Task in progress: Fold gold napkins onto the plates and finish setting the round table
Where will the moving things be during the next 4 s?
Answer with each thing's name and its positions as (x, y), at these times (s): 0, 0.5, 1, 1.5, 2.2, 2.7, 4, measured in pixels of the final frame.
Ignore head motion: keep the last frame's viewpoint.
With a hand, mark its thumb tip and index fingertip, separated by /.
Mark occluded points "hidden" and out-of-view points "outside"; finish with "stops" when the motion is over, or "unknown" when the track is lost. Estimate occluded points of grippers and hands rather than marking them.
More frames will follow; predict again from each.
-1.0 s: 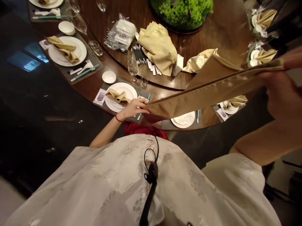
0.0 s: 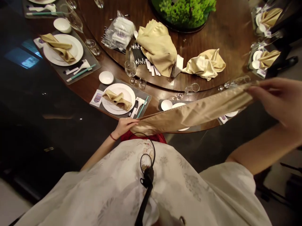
gold satin napkin: (193, 113) (165, 92) (166, 93) (166, 94) (165, 94) (164, 101) (161, 105)
left hand: (138, 124)/(138, 122) (150, 108)/(151, 109) (151, 107)/(151, 107) (149, 104)/(148, 104) (147, 105)/(146, 104) (146, 116)/(143, 117) (144, 108)/(142, 107)

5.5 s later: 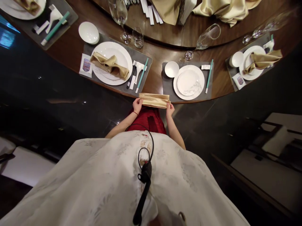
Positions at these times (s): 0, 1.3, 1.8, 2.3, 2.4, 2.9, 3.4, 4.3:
gold satin napkin: (154, 100) (166, 119) (161, 115) (156, 95) (156, 94) (155, 94) (155, 93) (175, 95)
left hand: (142, 100)/(141, 100) (163, 118)/(165, 117) (155, 109)/(153, 105) (155, 92)/(152, 93) (153, 93)/(151, 92) (153, 99)/(154, 99) (154, 90)/(156, 91) (173, 97)/(178, 93)
right hand: (168, 103)/(167, 103) (163, 108)/(161, 110) unknown

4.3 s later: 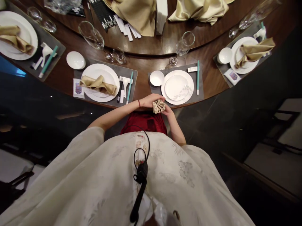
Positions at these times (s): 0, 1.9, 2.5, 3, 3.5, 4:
gold satin napkin: (159, 106) (179, 90) stops
pair of black chopsticks: hidden hidden hidden hidden (109, 12) (118, 14)
left hand: (159, 107)/(163, 102) (166, 96)/(166, 97) (139, 86)/(137, 88) (76, 36)/(77, 42) (58, 15)/(60, 20) (88, 38)/(89, 37)
right hand: (159, 102)/(158, 103) (191, 103)/(190, 104) (128, 31)/(128, 31) (106, 23)/(109, 23) (117, 24)/(120, 22) (118, 26)/(122, 31)

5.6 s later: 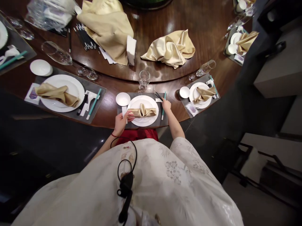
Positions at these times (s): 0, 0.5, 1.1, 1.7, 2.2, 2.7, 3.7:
pair of black chopsticks: (159, 97) (164, 99) (166, 107) (159, 111) stops
small white paper sleeve: (125, 113) (132, 111) (134, 111) (131, 112) (133, 112) (140, 115) (161, 115)
left hand: (129, 112)/(132, 112) (138, 110)/(139, 111) (141, 111)/(142, 112) (137, 112)/(138, 113) (140, 113)/(141, 113) (143, 113)/(145, 115) (141, 117)/(143, 115)
right hand: (162, 102)/(162, 98) (163, 106)/(166, 103) (165, 114)/(168, 115) (160, 117)/(160, 116) (160, 118)/(160, 117) (158, 117)/(159, 115) (163, 119)/(162, 119)

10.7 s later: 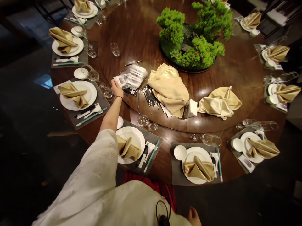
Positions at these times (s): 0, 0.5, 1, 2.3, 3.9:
white and purple wet wipe packet: (120, 81) (152, 125) (166, 171) hidden (174, 172)
left hand: (115, 81)/(116, 80) (146, 138)/(143, 132) (166, 191)/(164, 187) (134, 104)/(133, 103) (128, 81)/(122, 78)
right hand: (191, 209)/(189, 210) (194, 173)/(188, 164) (171, 181)/(171, 179) unknown

